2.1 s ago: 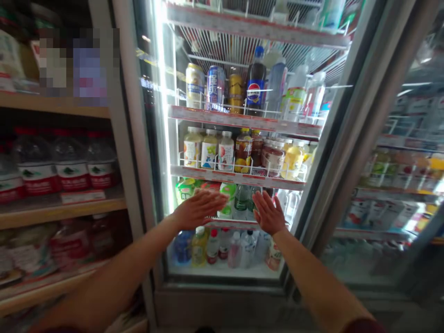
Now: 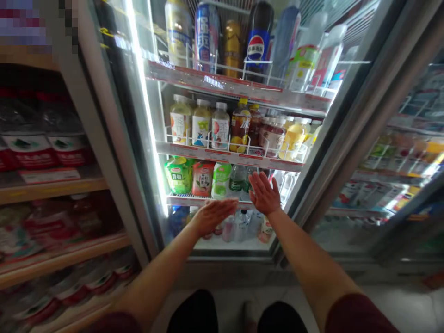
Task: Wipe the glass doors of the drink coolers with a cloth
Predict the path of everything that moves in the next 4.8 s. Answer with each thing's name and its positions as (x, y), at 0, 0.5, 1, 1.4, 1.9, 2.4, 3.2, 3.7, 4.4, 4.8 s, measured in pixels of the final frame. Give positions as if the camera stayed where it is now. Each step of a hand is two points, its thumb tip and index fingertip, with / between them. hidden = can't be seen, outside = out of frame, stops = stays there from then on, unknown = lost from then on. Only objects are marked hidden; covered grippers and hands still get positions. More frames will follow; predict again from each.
small beige cleaning cloth: (222, 207) (187, 218) (179, 224) (234, 228) (194, 189) (159, 195) (212, 199) (200, 166) (170, 111) (209, 120)
left hand: (218, 215)/(235, 209) (197, 221)/(193, 209) (188, 217)/(167, 212) (237, 234)/(244, 222) (206, 196)/(199, 181) (176, 202)/(160, 188) (217, 204)/(221, 188) (205, 167)/(200, 146) (189, 128)/(178, 99) (212, 132)/(220, 111)

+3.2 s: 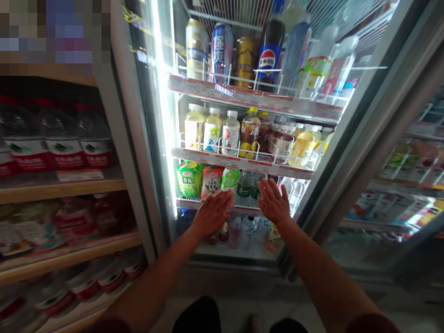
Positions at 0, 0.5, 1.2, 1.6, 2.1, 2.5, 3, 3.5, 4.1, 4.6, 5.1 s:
small beige cleaning cloth: (221, 203) (211, 170) (186, 118) (222, 126) (225, 99) (271, 143) (282, 129) (210, 126) (185, 155) (229, 178) (298, 158)
left hand: (225, 207)/(230, 191) (215, 171)/(212, 150) (202, 133)/(193, 107) (223, 138)/(232, 118) (234, 123)/(244, 103) (263, 147)/(289, 138) (278, 137)/(302, 124) (214, 142)/(222, 125) (194, 163)/(193, 142) (226, 190)/(223, 167) (184, 177)/(182, 161)
right hand: (259, 196)/(259, 183) (259, 196)/(258, 183) (259, 196)/(258, 183) (259, 196)/(258, 182) (259, 195)/(257, 182) (259, 195)/(258, 182) (259, 195)/(257, 183) (259, 196)/(259, 183) (259, 197)/(259, 183) (233, 197)/(232, 179) (289, 175)/(293, 158)

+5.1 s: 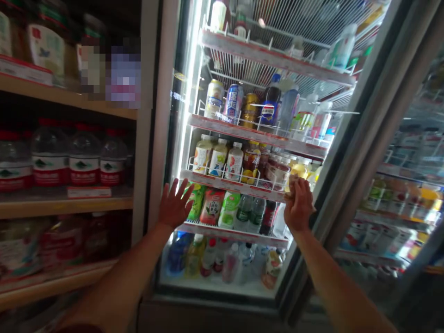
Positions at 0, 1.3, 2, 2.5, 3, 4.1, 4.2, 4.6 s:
small beige cleaning cloth: (296, 188) (227, 146) (225, 184) (283, 177) (322, 191) (230, 160) (213, 174) (218, 179)
right hand: (289, 203)/(292, 187) (221, 165)/(214, 144) (229, 192)/(214, 181) (278, 193)/(275, 178) (305, 199)/(319, 185) (223, 176)/(217, 157) (214, 181)/(203, 165) (218, 186)/(205, 172)

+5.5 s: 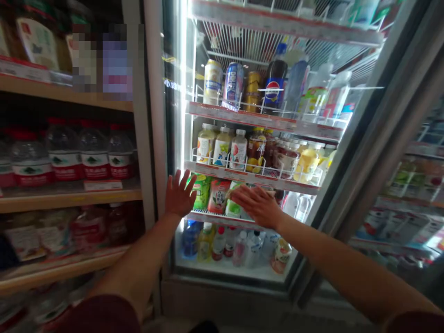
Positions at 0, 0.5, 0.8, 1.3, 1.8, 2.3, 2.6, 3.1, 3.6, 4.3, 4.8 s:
small beige cleaning cloth: (246, 196) (251, 190) (248, 165) (221, 182) (271, 207) (306, 218) (305, 180) (227, 181) (193, 147) (247, 159) (310, 181)
right hand: (248, 201)/(234, 192) (251, 196)/(240, 183) (240, 182)/(234, 165) (226, 191)/(209, 181) (279, 204)/(265, 198) (292, 216)/(304, 205) (286, 190)/(298, 175) (226, 186)/(217, 171) (197, 154)/(176, 141) (239, 174)/(230, 157) (293, 189)/(306, 174)

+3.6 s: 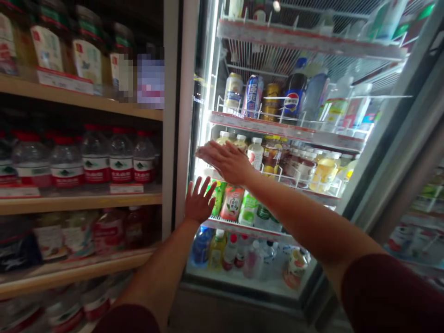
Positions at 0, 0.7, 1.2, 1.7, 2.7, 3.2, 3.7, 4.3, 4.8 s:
small beige cleaning cloth: (216, 154) (269, 167) (334, 191) (325, 215) (225, 232) (246, 217) (232, 166) (263, 141) (305, 172)
right hand: (220, 160)/(202, 147) (260, 181)/(253, 164) (313, 199)/(330, 184) (310, 221)/(314, 207) (228, 242)/(214, 228) (245, 223)/(231, 214) (228, 179)/(217, 161) (251, 159)/(244, 139) (293, 184)/(288, 169)

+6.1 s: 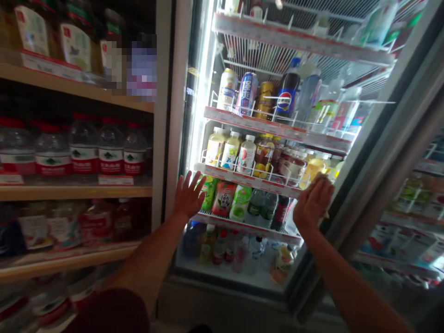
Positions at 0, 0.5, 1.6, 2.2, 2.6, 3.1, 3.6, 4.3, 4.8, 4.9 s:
small beige cleaning cloth: (318, 191) (237, 177) (281, 204) (279, 244) (242, 226) (210, 234) (225, 198) (217, 152) (253, 175) (272, 166)
right hand: (299, 197)/(318, 184) (236, 183)/(229, 167) (278, 208)/(273, 196) (278, 249)/(264, 242) (242, 230)/(231, 219) (214, 250)/(197, 238) (221, 210)/(213, 195) (212, 165)/(201, 148) (251, 182)/(243, 166) (263, 179)/(260, 162)

